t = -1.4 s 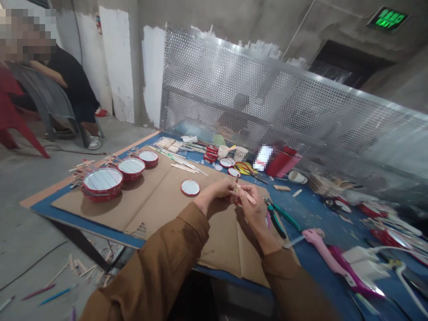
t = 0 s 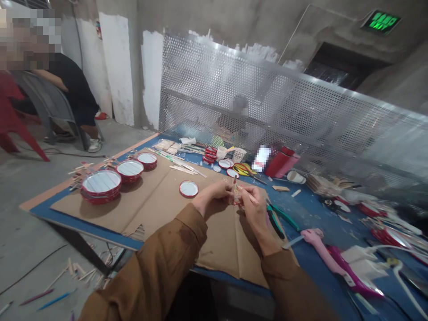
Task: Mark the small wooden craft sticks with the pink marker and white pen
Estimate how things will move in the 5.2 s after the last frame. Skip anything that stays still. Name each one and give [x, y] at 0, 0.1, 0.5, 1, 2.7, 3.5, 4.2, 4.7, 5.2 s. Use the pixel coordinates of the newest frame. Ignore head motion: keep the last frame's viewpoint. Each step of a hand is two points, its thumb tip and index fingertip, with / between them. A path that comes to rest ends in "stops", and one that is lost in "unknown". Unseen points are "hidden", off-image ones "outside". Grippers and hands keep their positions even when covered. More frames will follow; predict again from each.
peach-pink marker: [249, 196] [249, 196] [255, 195] [286, 200] [254, 216] stops
slim dark pink pen: hidden hidden hidden [269, 228] [271, 212] [255, 193] [277, 209] [269, 210] [266, 223]
right hand: [242, 188]/[242, 191] [240, 187]/[241, 190] [246, 185]/[247, 186] [281, 191]/[281, 192] [273, 221]/[270, 215] [255, 187]/[254, 182] [271, 205]/[274, 204] [267, 213]/[263, 214] [282, 204]/[280, 202]

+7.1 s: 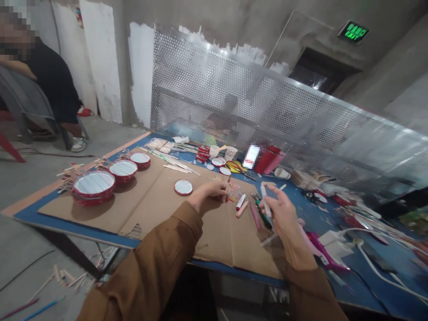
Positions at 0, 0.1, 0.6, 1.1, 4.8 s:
white pen: [265, 201] [270, 196] [262, 183] [272, 194] [241, 194]
right hand: [263, 196]/[265, 192] [267, 192]/[270, 186] [253, 178]/[255, 181] [268, 184]/[268, 188] [238, 190]/[235, 189]

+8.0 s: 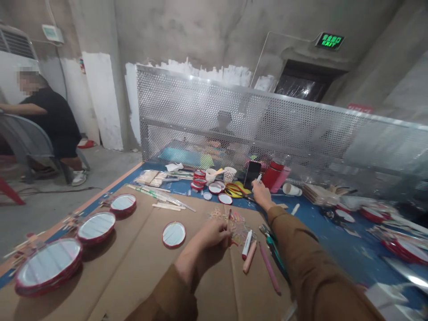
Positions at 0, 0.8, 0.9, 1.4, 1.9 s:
white pen: [259, 178] hidden hidden hidden [248, 230]
left hand: [226, 236]/[228, 243] [230, 238]/[228, 242] [230, 237]/[228, 242] [229, 237]/[228, 241] [239, 247]/[230, 245]
right hand: [256, 188]/[252, 185] [255, 185]/[251, 180] [255, 185]/[251, 182] [244, 187]/[244, 187] [242, 225]/[241, 210]

